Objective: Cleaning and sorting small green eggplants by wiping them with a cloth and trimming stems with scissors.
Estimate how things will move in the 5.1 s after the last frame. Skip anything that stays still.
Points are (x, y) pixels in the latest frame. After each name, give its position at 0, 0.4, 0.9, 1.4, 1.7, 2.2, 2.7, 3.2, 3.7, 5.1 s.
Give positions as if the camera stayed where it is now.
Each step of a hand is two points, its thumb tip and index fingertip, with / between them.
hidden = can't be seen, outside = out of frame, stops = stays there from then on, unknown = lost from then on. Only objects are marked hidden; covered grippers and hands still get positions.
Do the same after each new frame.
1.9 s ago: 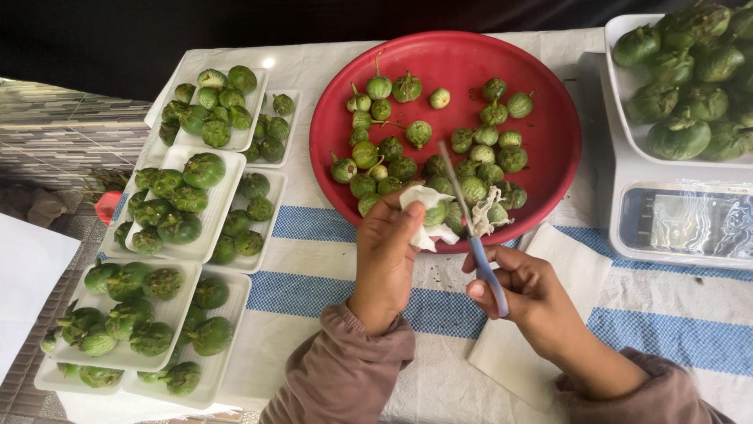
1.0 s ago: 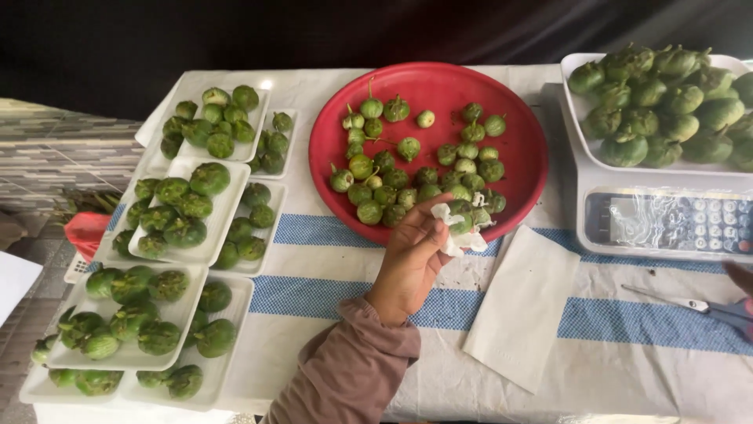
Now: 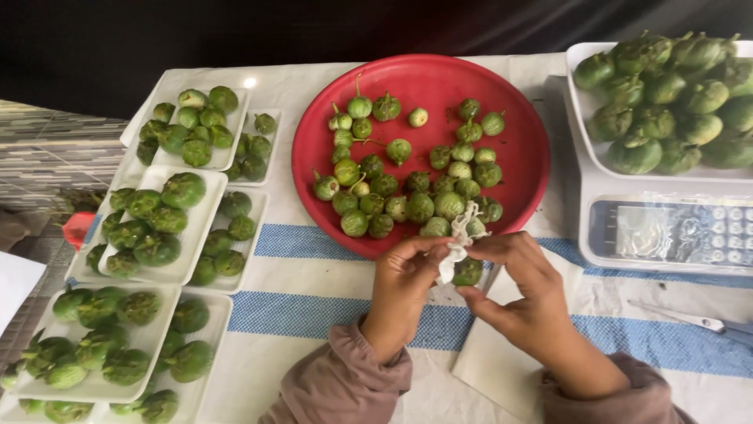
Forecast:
white wiping cloth: (452, 259) (444, 266) (375, 225) (491, 304) (475, 298) (450, 253) (440, 247) (449, 256) (467, 239) (466, 271)
small green eggplant: (466, 271) (575, 219) hidden hidden hidden hidden hidden hidden hidden hidden
small green eggplant with stem: (493, 122) (493, 122) (493, 122) (493, 122) (493, 122) (494, 129) (460, 271) (488, 245) (453, 249) (465, 260)
left hand: (447, 251)/(454, 239) (434, 253)/(434, 241) (373, 214)/(377, 220) (484, 283)/(485, 292) (490, 311)/(492, 297) (464, 263)/(469, 266) (440, 239)/(462, 260) (462, 271)/(478, 244) (427, 253)/(459, 234) (469, 282)/(460, 235)
right hand: (457, 288)/(470, 253) (575, 236)/(604, 228) outside (519, 144)/(513, 122) (512, 106)/(514, 104) (497, 148)/(510, 118) (462, 285)/(468, 243) (486, 262)/(504, 227) (503, 248)/(491, 217) (477, 272)/(474, 244)

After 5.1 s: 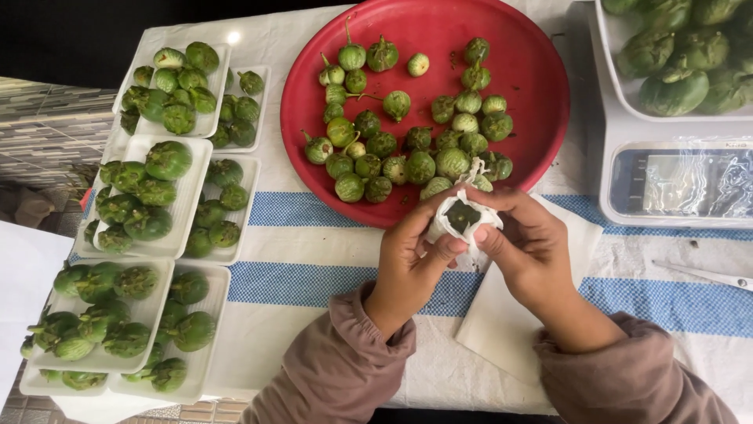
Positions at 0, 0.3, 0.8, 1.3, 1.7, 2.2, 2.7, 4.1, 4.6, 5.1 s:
white wiping cloth: (464, 230) (467, 213) (462, 203) (453, 213) (465, 215) (475, 214) (470, 232) (457, 221) (457, 233) (407, 206)
small green eggplant with stem: (462, 217) (473, 227) (461, 219) (469, 212) (475, 225) (483, 232) (464, 219) (443, 206) (454, 213) (413, 192)
left hand: (465, 241)/(457, 190) (448, 225)/(466, 191) (430, 216)/(463, 191) (462, 224)/(454, 177) (471, 230)/(464, 201) (468, 235)/(470, 212) (442, 210)/(458, 216) (412, 191)/(451, 203) (428, 195)/(467, 204) (384, 172)/(425, 166)
right hand: (476, 230)/(474, 199) (499, 212)/(482, 202) (487, 223)/(479, 204) (480, 212)/(471, 194) (480, 218)/(479, 209) (492, 205)/(494, 220) (482, 214)/(478, 209) unknown

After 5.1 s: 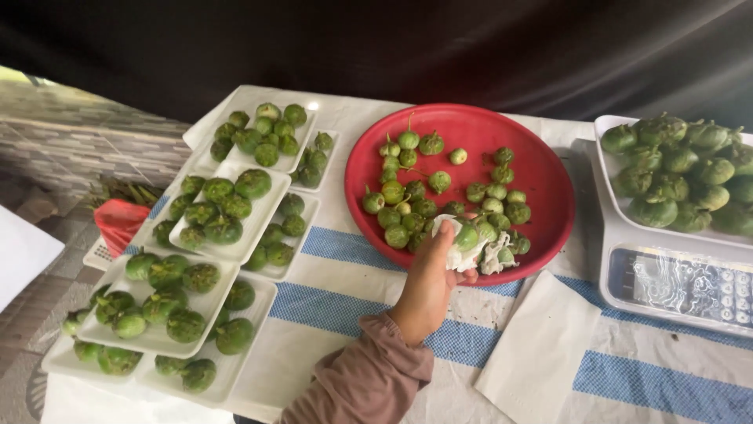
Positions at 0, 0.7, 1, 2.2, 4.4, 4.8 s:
blue and pink handled scissors: hidden (494, 249) (490, 249) (490, 266) hidden (675, 365)
white wiping cloth: (459, 247) (440, 225) (447, 226) (458, 231) (431, 227) (465, 243)
small green eggplant with stem: (466, 237) (453, 220) (461, 221) (471, 228) (438, 220) (466, 225)
left hand: (450, 217)/(474, 221) (453, 223)/(452, 211) (460, 227)/(458, 212) (471, 230)/(469, 219) (419, 209)/(438, 211) (443, 217)/(474, 213)
right hand: (701, 359)/(705, 303) (497, 294)/(474, 291) (499, 294)/(479, 297) (490, 303)/(476, 298) unknown

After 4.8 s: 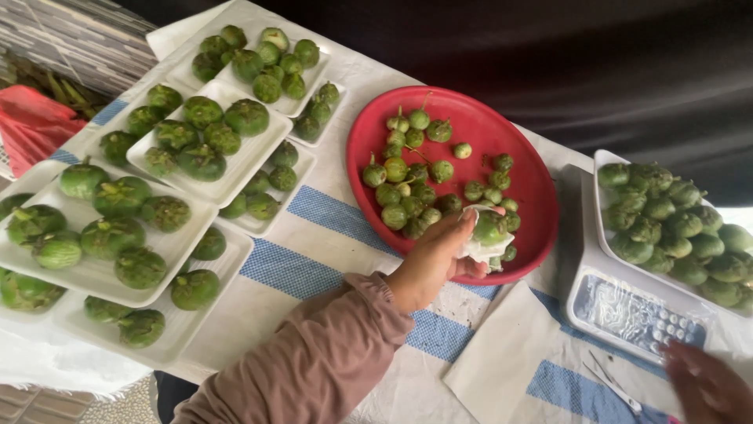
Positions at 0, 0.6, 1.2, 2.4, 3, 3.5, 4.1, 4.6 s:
white wiping cloth: (484, 245) (480, 249) (482, 243) (486, 253) (499, 319) (506, 363) (506, 352) (500, 292)
small green eggplant with stem: (489, 227) (501, 257) (503, 253) (717, 287) hidden hidden hidden hidden
striped green eggplant: (480, 235) (480, 235) (480, 235) (480, 235) (480, 235) (480, 235) (489, 228) (499, 215)
left hand: (472, 213)/(496, 216) (493, 252)/(491, 259) (495, 252)/(501, 247) (502, 250)/(503, 253) (517, 334)/(509, 319) (511, 367)/(517, 355) (508, 356)/(518, 339) (515, 288)/(514, 287)
right hand: (648, 349)/(656, 327) (491, 273)/(512, 253) (491, 269)/(509, 242) (681, 279)/(714, 281) unknown

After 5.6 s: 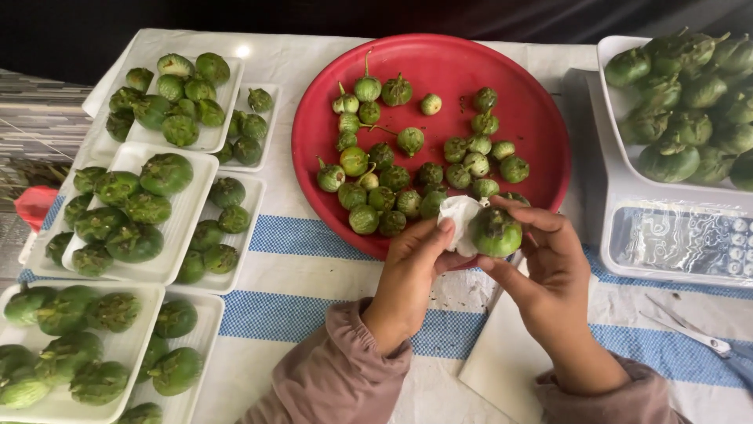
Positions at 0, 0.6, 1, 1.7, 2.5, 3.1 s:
white wiping cloth: (460, 223) (469, 216) (498, 226) (470, 224) (469, 216) (480, 202)
striped green eggplant: (495, 232) (494, 230) (476, 226) (445, 210) (465, 215) (483, 222)
left hand: (450, 223)/(472, 220) (484, 257)/(487, 220) (448, 230)/(475, 206) (406, 212)/(445, 197) (455, 226)/(446, 202) (465, 238)/(466, 205)
right hand: (485, 263)/(514, 219) (490, 255)/(503, 219) (510, 246)/(501, 223) (548, 225)/(551, 205) (496, 248)/(505, 230) (510, 229)/(508, 227)

